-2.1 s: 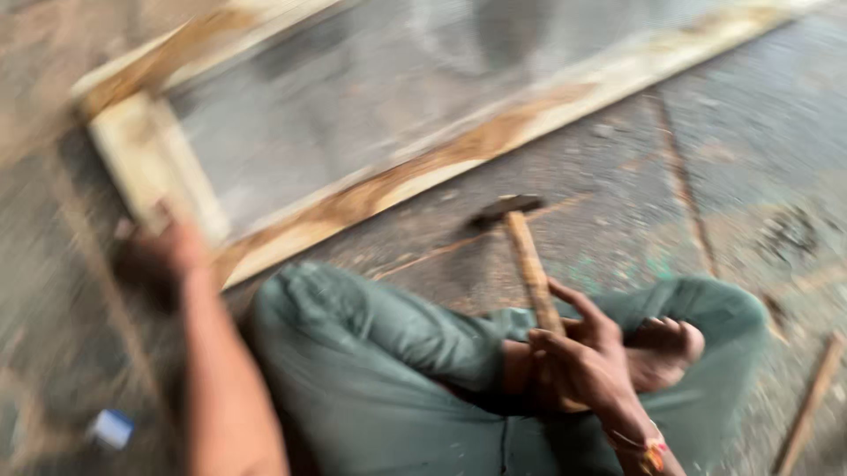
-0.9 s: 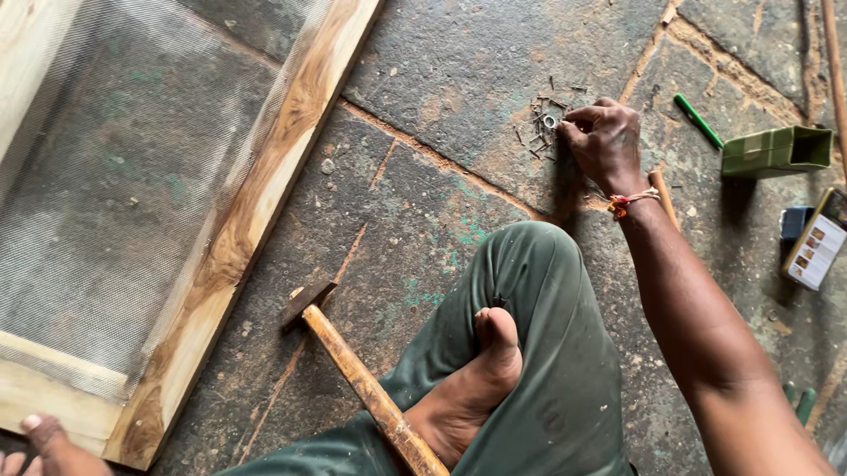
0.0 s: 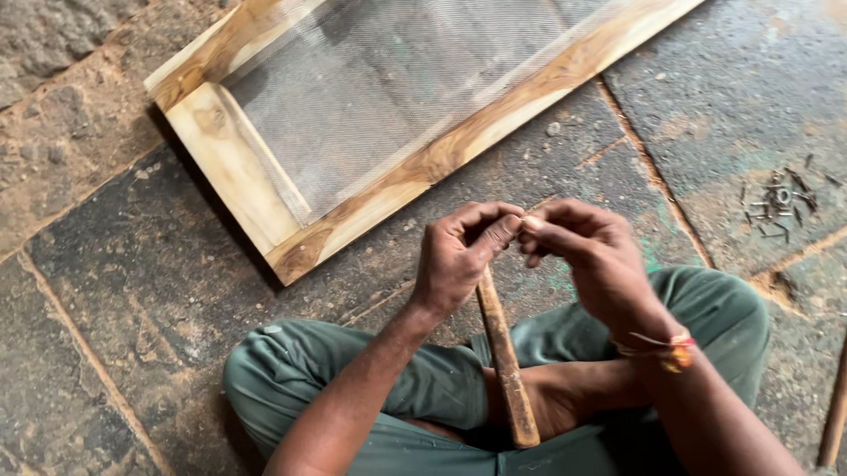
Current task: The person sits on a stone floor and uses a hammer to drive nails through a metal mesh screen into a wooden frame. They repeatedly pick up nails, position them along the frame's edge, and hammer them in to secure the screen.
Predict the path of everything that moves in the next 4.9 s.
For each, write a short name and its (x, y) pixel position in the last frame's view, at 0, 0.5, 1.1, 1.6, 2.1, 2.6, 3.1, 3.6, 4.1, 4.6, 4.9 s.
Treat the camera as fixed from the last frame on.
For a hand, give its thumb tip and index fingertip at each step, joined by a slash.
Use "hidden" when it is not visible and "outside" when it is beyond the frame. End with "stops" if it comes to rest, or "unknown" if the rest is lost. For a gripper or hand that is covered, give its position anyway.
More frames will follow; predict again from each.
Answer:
wooden-handled hammer: (500, 337) (500, 337) (500, 337) (500, 337) (500, 337) (500, 337) (500, 337) (493, 303) (498, 189) (492, 187) (493, 182)
small metal nail: (520, 221) (443, 160) (433, 135) stops
left hand: (515, 226)/(518, 213) (447, 170)/(447, 172) (431, 133)/(427, 131) (433, 133)/(430, 129) (432, 134)/(427, 132) (432, 136)/(428, 136) (430, 137)/(425, 136) (429, 138)/(430, 143) (434, 136)/(433, 147) (437, 136)/(434, 148) (434, 136)/(428, 144)
right hand: (544, 224)/(537, 226) (487, 176)/(492, 150) (464, 176)/(460, 117) (462, 176)/(457, 119) (462, 175)/(455, 117) (458, 175)/(445, 129) (456, 178)/(443, 129) (478, 335)/(485, 320) (496, 239)/(517, 180) (490, 239)/(500, 187) (490, 233)/(498, 184)

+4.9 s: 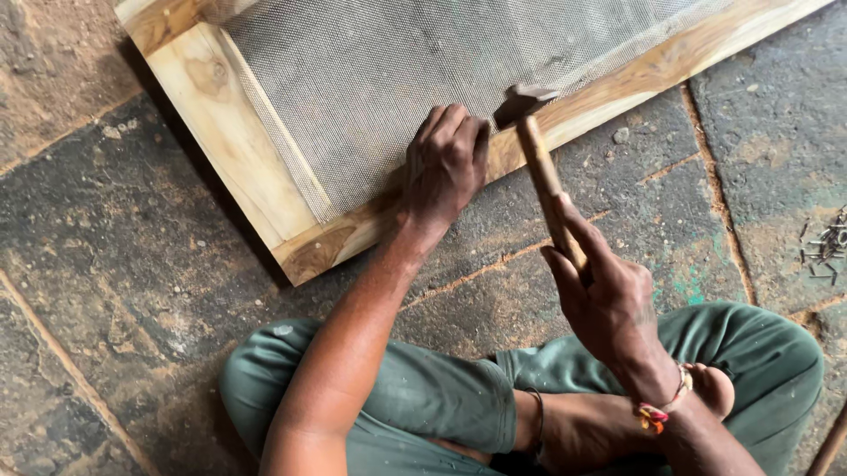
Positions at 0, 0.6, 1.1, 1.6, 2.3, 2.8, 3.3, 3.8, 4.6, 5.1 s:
wooden-handled hammer: (549, 193) (541, 193) (533, 196) (536, 202) (534, 202) (532, 207) (550, 325) (551, 337) stops
left hand: (485, 128)/(476, 135) (458, 133)/(466, 100) (456, 134)/(466, 101) (456, 132)/(463, 101) (437, 121)/(439, 94) (438, 117)/(444, 99) (449, 199)/(421, 158) (389, 190)/(362, 174) (238, 213)/(203, 210) (283, 225)/(240, 226)
right hand: (546, 257)/(566, 203) (541, 257)/(560, 207) (537, 255)/(556, 209) (539, 259)/(557, 200) (538, 255)/(543, 207) (538, 257)/(544, 210) (555, 356)/(567, 304) outside (837, 255)/(833, 252) (832, 256)/(827, 258)

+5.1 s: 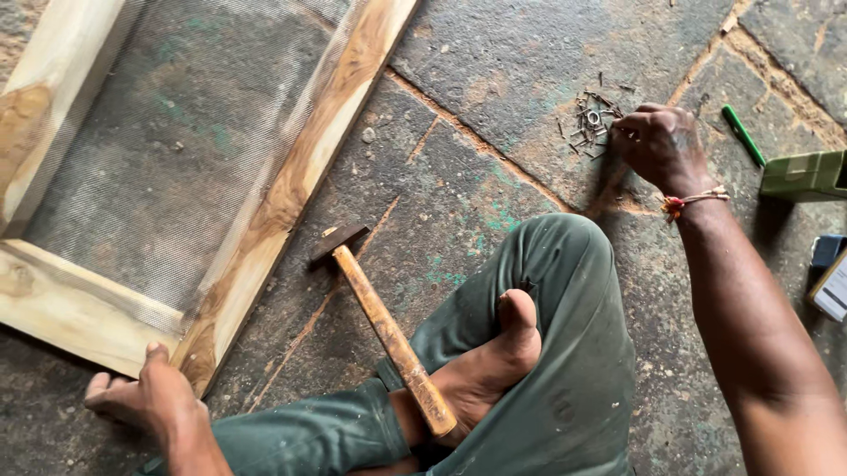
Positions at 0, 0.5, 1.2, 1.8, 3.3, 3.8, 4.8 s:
wooden-handled hammer: (386, 328) (386, 328) (386, 328) (382, 317) (303, 266) (285, 271) (279, 272)
small metal nail: (611, 127) (405, 232) (224, 230) (251, 232) (252, 231) (255, 229) hidden
left hand: (154, 350)/(111, 372) (352, 277)/(349, 262) (221, 234)/(226, 226) (250, 229)/(248, 230) (247, 229)/(246, 232) (249, 232)/(248, 236) (244, 254)/(237, 250)
right hand: (620, 127)/(619, 130) (433, 241)/(414, 230) (352, 321)/(356, 272) (358, 319)/(365, 274) (332, 296)/(298, 251) (311, 304)/(286, 259) (305, 306)/(283, 264)

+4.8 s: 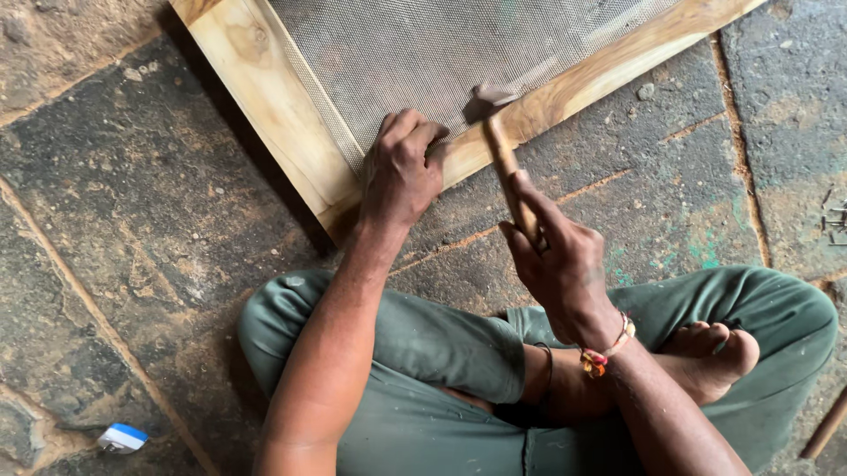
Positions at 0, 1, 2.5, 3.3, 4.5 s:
wooden-handled hammer: (513, 182) (523, 179) (515, 188) (542, 276) (548, 296)
left hand: (444, 141)/(440, 134) (450, 140)/(439, 139) (421, 146)/(423, 143) (438, 155)/(409, 111) (846, 452)/outside
right hand: (506, 227)/(527, 178) (511, 221)/(535, 170) (517, 221)/(519, 179) (541, 306)/(580, 264) outside

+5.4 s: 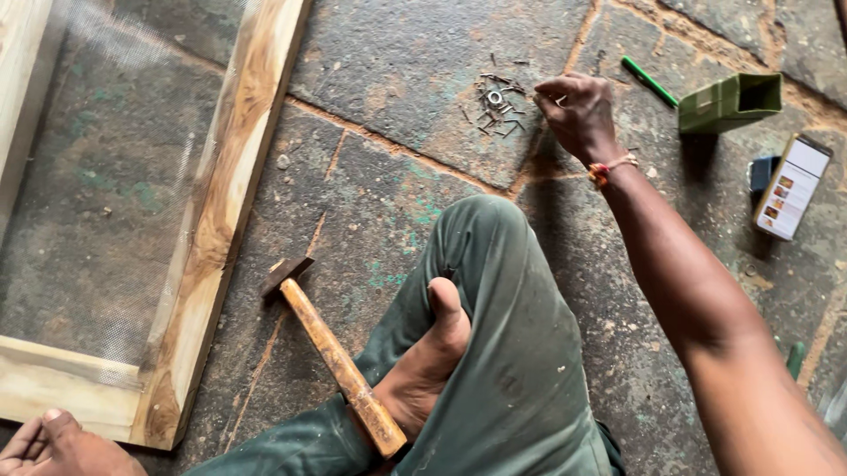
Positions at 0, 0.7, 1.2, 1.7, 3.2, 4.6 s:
wooden-handled hammer: (333, 354) (333, 354) (333, 354) (315, 342) (301, 347) (301, 347)
small metal nail: (535, 93) (482, 100) (256, 378) (115, 360) (134, 356) (135, 362)
left hand: (60, 420)/(43, 422) (126, 382)/(93, 379) (246, 390)/(239, 377) (113, 360)/(113, 356) (131, 360)/(129, 354) (134, 367)/(124, 362)
right hand: (538, 91)/(538, 87) (484, 113)/(497, 113) (272, 380)/(271, 363) (295, 365)/(293, 305) (199, 406)/(140, 383) (195, 406)/(143, 357)

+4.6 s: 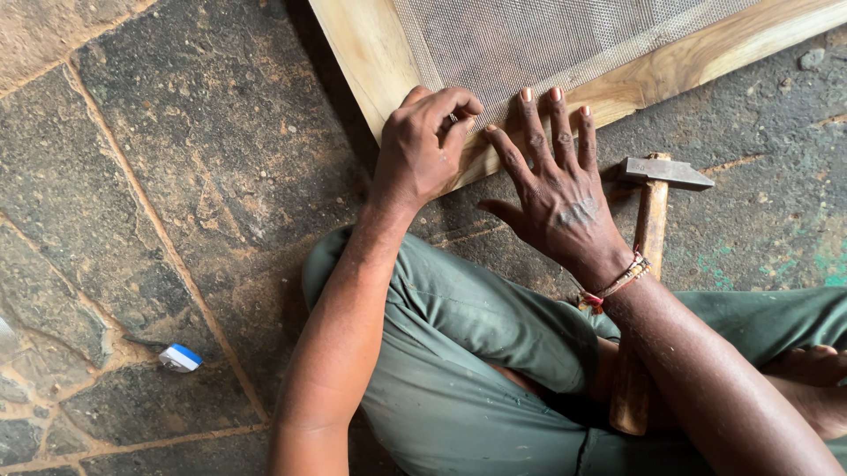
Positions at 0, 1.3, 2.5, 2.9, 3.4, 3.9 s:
wooden-handled hammer: (644, 275) (551, 201) (561, 194) (601, 189) (591, 189) (589, 198)
left hand: (465, 119)/(472, 107) (464, 114)/(471, 110) (420, 80)/(369, 95) (495, 101)/(405, 69) (494, 100)/(390, 60) (493, 98)/(386, 62)
right hand: (477, 207)/(492, 122) (541, 248)/(568, 185) (548, 239)/(573, 181) (578, 232)/(614, 175) (576, 230)/(600, 176) (581, 233)/(606, 170)

